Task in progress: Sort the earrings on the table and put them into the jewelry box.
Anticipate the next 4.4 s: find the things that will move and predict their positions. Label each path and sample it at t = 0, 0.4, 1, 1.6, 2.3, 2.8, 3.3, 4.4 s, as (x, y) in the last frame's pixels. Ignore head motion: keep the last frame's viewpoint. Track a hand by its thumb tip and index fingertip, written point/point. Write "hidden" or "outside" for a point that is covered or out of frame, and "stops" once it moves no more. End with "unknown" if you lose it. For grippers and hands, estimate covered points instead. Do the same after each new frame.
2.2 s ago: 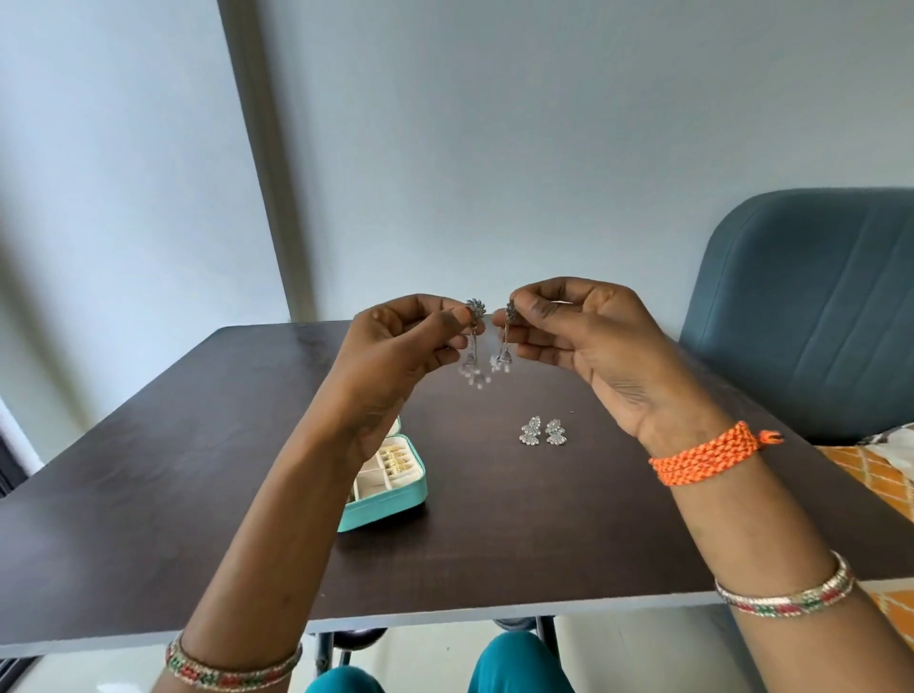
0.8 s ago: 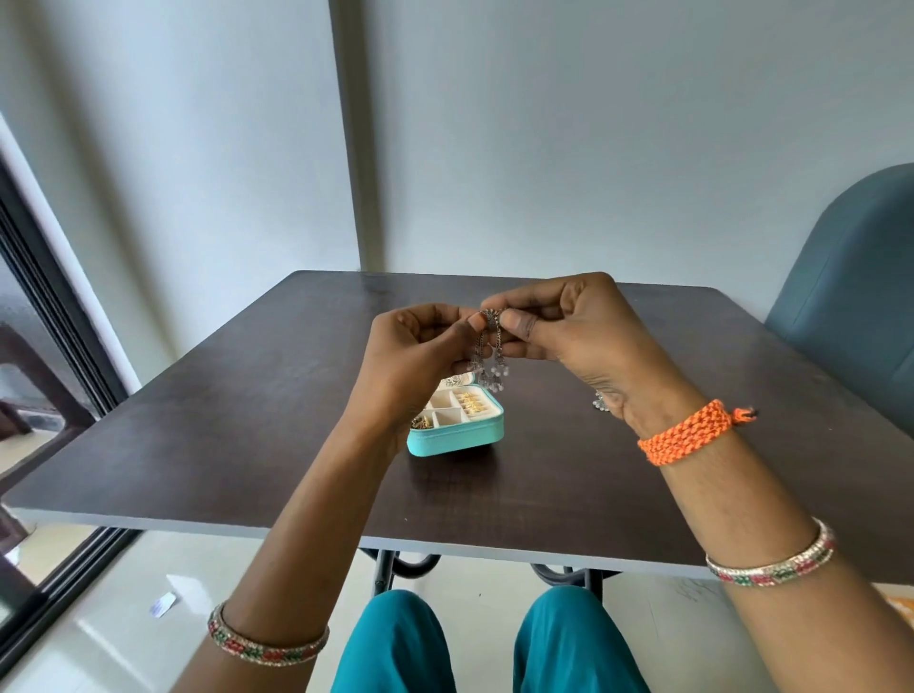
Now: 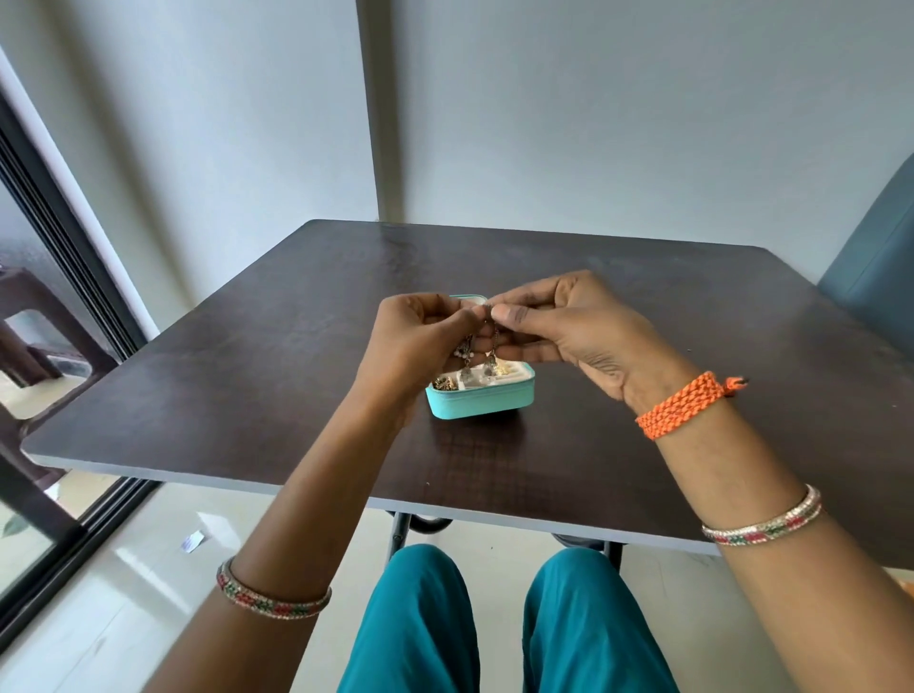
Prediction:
long silver dangling earring: (476, 349) (479, 347) (476, 401) (476, 407) hidden hidden hidden hidden
long silver dangling earring: (491, 349) (485, 350) (481, 402) (482, 408) hidden hidden hidden hidden
short silver fan earring: (643, 362) (643, 362) (643, 362) (643, 362) (643, 362) (643, 362) (643, 362) (630, 278)
short silver fan earring: (671, 367) (671, 367) (671, 367) (671, 367) (671, 367) (671, 367) (671, 367) (656, 286)
left hand: (481, 309)/(486, 317) (455, 321)/(461, 327) (435, 376)/(451, 368) (462, 385)/(465, 379) (456, 386)/(465, 380) (454, 383)/(465, 379) (570, 310)/(579, 315) (624, 265)/(631, 262)
right hand: (499, 316)/(487, 310) (487, 321)/(479, 316) (475, 383)/(469, 378) (473, 389)/(466, 386) (475, 380)/(465, 382) (479, 380)/(488, 359) (691, 339)/(698, 334) (658, 277)/(649, 263)

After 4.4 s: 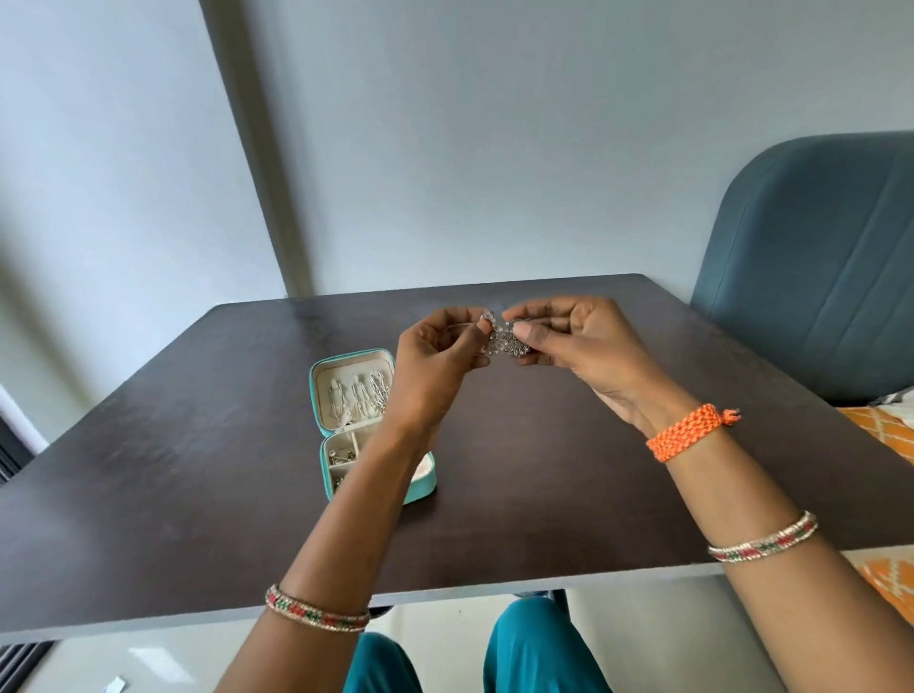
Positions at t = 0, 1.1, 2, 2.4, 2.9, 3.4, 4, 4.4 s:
short silver fan earring: (491, 334) (414, 352) (416, 375) (405, 388) (384, 416) (368, 437) (370, 447) (370, 447)
short silver fan earring: (513, 339) (440, 341) (434, 362) (429, 377) (401, 408) (396, 401) (375, 439) (379, 441)
left hand: (485, 323)/(490, 320) (410, 335)/(412, 333) (396, 351)/(414, 367) (370, 352)/(402, 377) (386, 411)/(382, 403) (370, 416)/(360, 422) (321, 417)/(336, 411) (306, 404)/(321, 404)
right hand: (514, 330)/(504, 319) (441, 316)/(445, 317) (446, 336)/(427, 355) (460, 325)/(421, 370) (390, 402)/(385, 392) (399, 397)/(389, 389) (364, 436)/(363, 424) (384, 386)/(391, 377)

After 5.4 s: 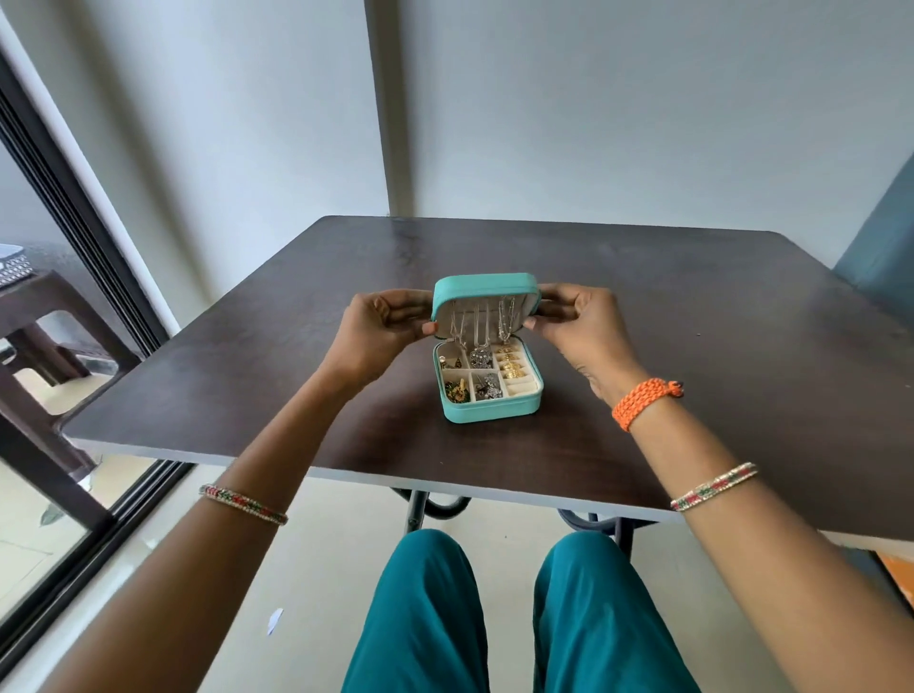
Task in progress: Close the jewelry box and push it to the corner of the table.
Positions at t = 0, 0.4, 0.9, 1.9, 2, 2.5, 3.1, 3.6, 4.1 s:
left hand: (433, 330)/(437, 291) (427, 361)/(443, 326) (428, 345)/(462, 329) (427, 399)/(440, 402) (435, 407)/(445, 419) (518, 411)/(514, 417) (485, 336)/(479, 323) (481, 337)/(443, 314) (484, 341)/(438, 307)
right hand: (523, 325)/(523, 294) (559, 351)/(528, 324) (515, 348)/(519, 339) (476, 398)/(464, 339) (486, 401)/(464, 342) (515, 399)/(489, 348) (488, 411)/(525, 409) (548, 390)/(559, 394) (525, 334)/(518, 337)

